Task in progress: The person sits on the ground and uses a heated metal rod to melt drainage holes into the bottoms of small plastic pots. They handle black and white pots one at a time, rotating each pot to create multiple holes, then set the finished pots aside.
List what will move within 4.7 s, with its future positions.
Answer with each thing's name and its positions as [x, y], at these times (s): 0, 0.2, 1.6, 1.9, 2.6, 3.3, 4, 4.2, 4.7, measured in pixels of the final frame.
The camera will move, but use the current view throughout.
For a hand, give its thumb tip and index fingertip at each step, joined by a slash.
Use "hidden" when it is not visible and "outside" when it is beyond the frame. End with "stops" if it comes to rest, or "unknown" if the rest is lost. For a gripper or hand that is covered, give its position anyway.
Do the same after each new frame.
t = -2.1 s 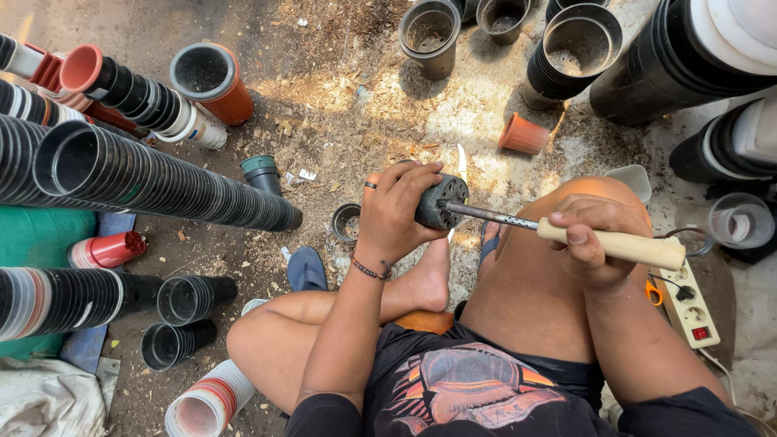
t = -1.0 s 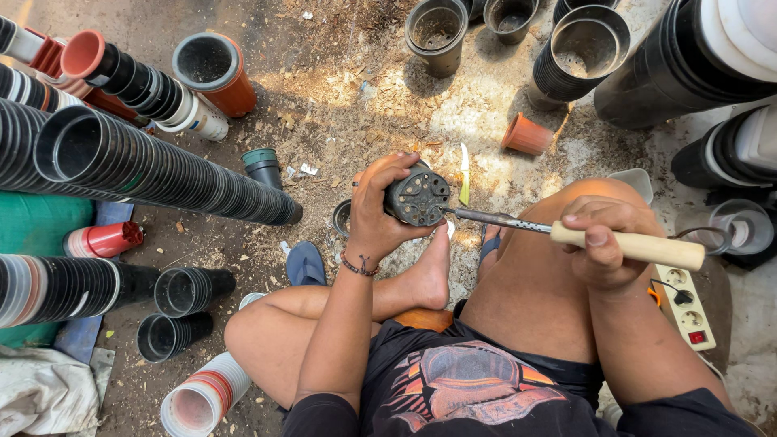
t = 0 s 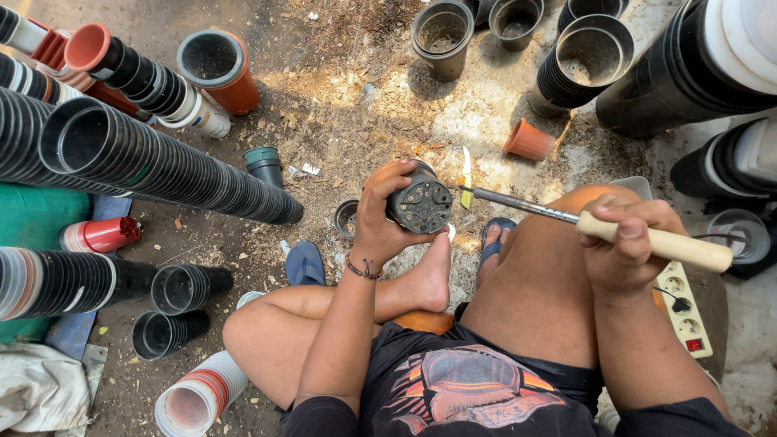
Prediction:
soldering iron with wooden handle: [595, 226] [605, 219] [640, 170] [646, 171] [652, 176] [650, 175] [653, 182] [672, 179] outside
small black pot with drainage holes: [420, 202] [418, 200] [379, 280] [384, 281] [389, 266] [384, 257] [422, 250] [426, 261] [431, 265]
left hand: [446, 229]/[408, 181] [443, 232]/[404, 181] [416, 321]/[338, 255] [421, 324]/[344, 256] [422, 307]/[371, 250] [413, 291]/[360, 233] [432, 264]/[414, 223] [437, 275]/[422, 237] [442, 270]/[424, 241]
right hand: [629, 225]/[607, 224] [649, 216]/[622, 218] [694, 173]/[661, 189] [703, 176]/[661, 184] [709, 182]/[669, 183] [703, 179]/[663, 184] [718, 186]/[667, 195] [746, 182]/[689, 189] outside

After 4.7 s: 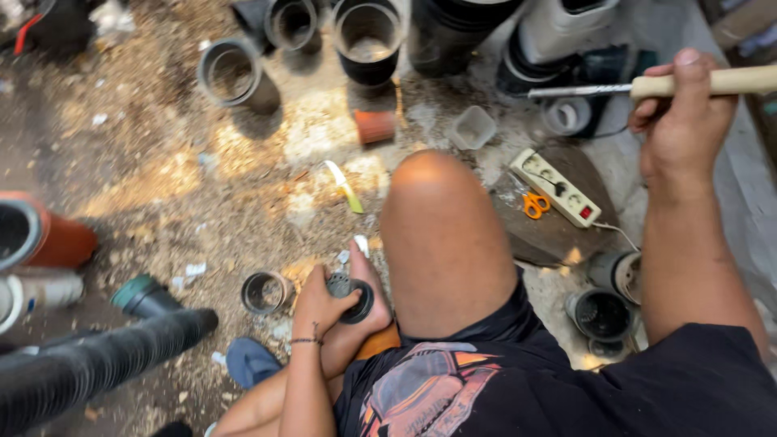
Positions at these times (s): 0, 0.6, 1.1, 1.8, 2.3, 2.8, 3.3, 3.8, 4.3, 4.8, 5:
soldering iron with wooden handle: [656, 86] [526, 226] [516, 222] hidden hidden hidden hidden hidden hidden hidden hidden
small black pot with drainage holes: [347, 296] [344, 303] [341, 302] [330, 289] [269, 266] [229, 277] [218, 294] [211, 323] [216, 328] [213, 336] [210, 337]
small knife with green handle: [344, 186] [344, 186] [344, 186] [344, 186] [344, 186] [338, 181] [337, 176] [350, 158] [285, 55] [260, 273] [259, 273]
left hand: [359, 294]/[328, 279] [351, 301]/[323, 288] [350, 305]/[316, 287] [347, 291]/[314, 273] [298, 269]/[246, 252] [276, 280]/[188, 265] [268, 293]/[174, 287] [258, 310]/[167, 327] [268, 307]/[172, 335] [264, 317]/[163, 333] [262, 315]/[160, 333]
right hand: [689, 59]/[669, 86] [540, 216]/[524, 219] [531, 212]/[504, 223] [474, 227]/[467, 235] [367, 192]/[370, 192] [343, 202]/[361, 199] [345, 197]/[353, 184] [362, 164]/[357, 164] [287, 77]/[286, 70] [271, 276]/[243, 280] [264, 272]/[242, 278]

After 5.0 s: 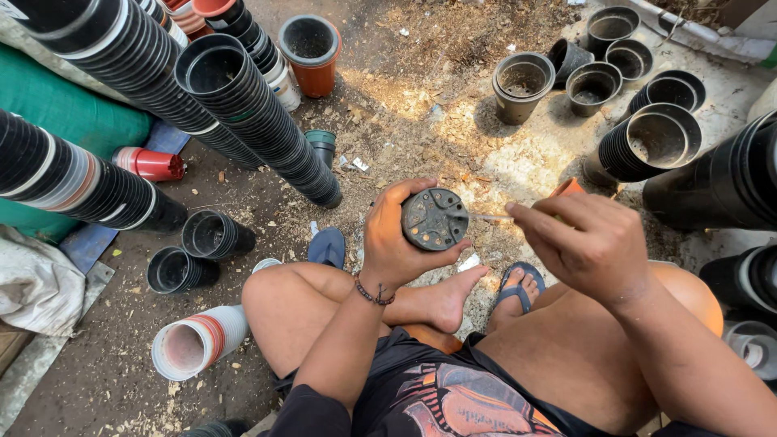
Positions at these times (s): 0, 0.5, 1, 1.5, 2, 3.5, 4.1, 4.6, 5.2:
small black pot with drainage holes: [435, 218] [433, 218] [433, 215] [420, 209] [415, 207] stops
small knife with green handle: [492, 217] [493, 218] [493, 211] [479, 228] [468, 231] [463, 237] [457, 238] [462, 237] [469, 233]
left hand: [467, 242]/[424, 185] [469, 240]/[422, 185] [464, 227]/[418, 182] [444, 227]/[402, 179] [440, 223]/[397, 180] [443, 222]/[398, 177] [449, 220]/[390, 182] [449, 219]/[391, 184] [446, 220]/[397, 181]
right hand: [520, 220]/[511, 209] [514, 222]/[508, 211] [512, 215]/[510, 204] [497, 248]/[497, 237] [482, 253]/[487, 245] [476, 256]/[476, 261] [472, 256]/[472, 274] [473, 257]/[472, 257] [484, 249]/[483, 267]

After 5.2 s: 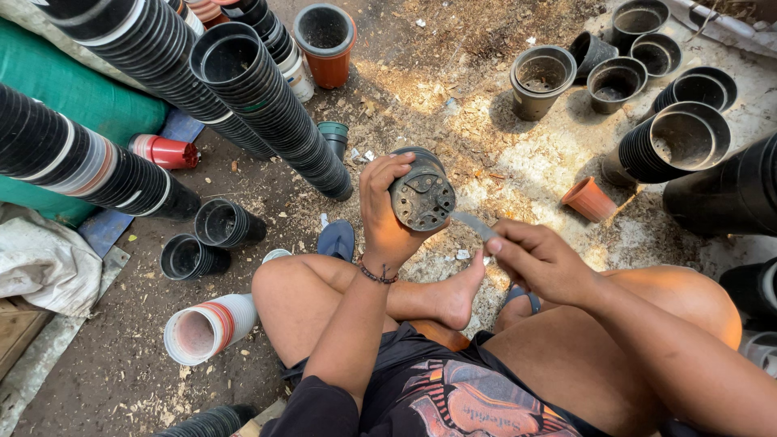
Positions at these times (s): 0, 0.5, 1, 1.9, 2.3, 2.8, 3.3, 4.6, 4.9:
small black pot with drainage holes: [421, 195] [456, 214] [453, 202] [431, 201] [430, 203] [433, 204] [446, 212] [447, 215] [439, 214]
small knife with green handle: [478, 227] [520, 200] [497, 212] [480, 218] [475, 225] [514, 188] [507, 210] [496, 205] [496, 212]
left hand: [455, 213]/[407, 172] [469, 252]/[446, 180] [468, 245]/[443, 164] [457, 220]/[425, 167] [457, 229]/[429, 173] [462, 227]/[432, 173] [469, 259]/[445, 179] [461, 248]/[445, 178] [444, 244]/[438, 171]
right hand: [493, 244]/[492, 262] [495, 229]/[497, 193] [469, 238]/[481, 210] [496, 236]/[497, 224] [486, 244]/[487, 249] [530, 203]/[525, 196] [488, 233]/[491, 200] [492, 225]/[477, 199] [506, 230]/[497, 207]

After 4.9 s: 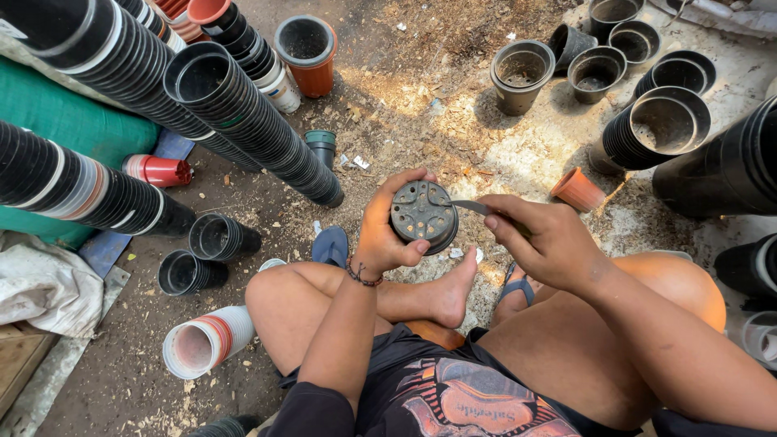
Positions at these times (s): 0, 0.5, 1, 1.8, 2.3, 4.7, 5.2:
small black pot with drainage holes: [424, 215] [421, 217] [423, 216] [415, 216] [414, 215] [187, 68] [187, 68]
small knife with green handle: [480, 209] [471, 219] [476, 220] [465, 230] [451, 221] hidden hidden
left hand: [430, 245]/[420, 172] [431, 251]/[424, 182] [430, 250]/[425, 183] [432, 250]/[421, 183] [429, 243]/[421, 173] [276, 123]/[270, 124] [399, 236]/[398, 236]
right hand: [491, 226]/[481, 204] [487, 239]/[480, 218] [490, 236]/[475, 225] [488, 250]/[465, 219] [490, 241]/[460, 211] unknown

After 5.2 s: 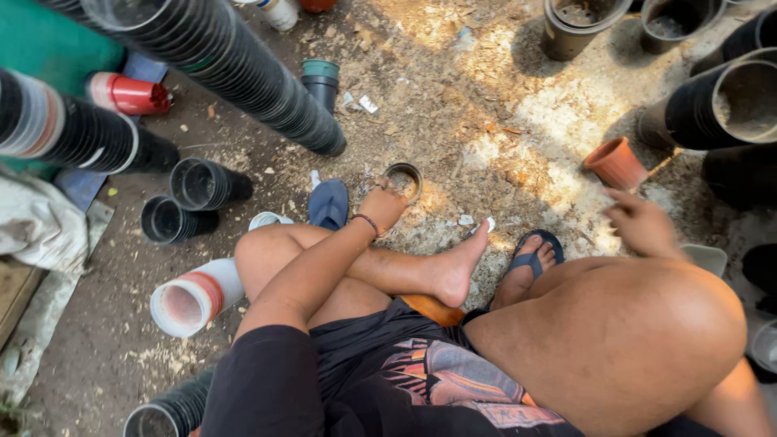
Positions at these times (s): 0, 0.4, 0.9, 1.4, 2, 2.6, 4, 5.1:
small white pot with red interior: [402, 186] [389, 182] [419, 191] [447, 181] [428, 161] [420, 170] [400, 234] [400, 234]
small black plastic pot: [402, 181] [390, 177] [407, 172] [430, 140] [434, 134] [532, 58] [474, 89] [487, 19]
small black plastic pot: hidden hidden hidden hidden hidden [518, 65] [440, 102] [408, 87]
left hand: [398, 208]/[396, 207] [401, 202]/[394, 201] [412, 191]/[408, 179] [428, 161]/[414, 130] [454, 179]/[420, 128] [436, 191]/[400, 139] [456, 124]/[407, 99] [427, 93]/[376, 61]
right hand: [603, 210]/[603, 190] [556, 231]/[568, 204] [605, 151]/[613, 126] [436, 147]/[443, 146] [435, 122]/[440, 133] [550, 31]/[542, 44] [477, 54]/[468, 66] [505, 4]/[486, 2]

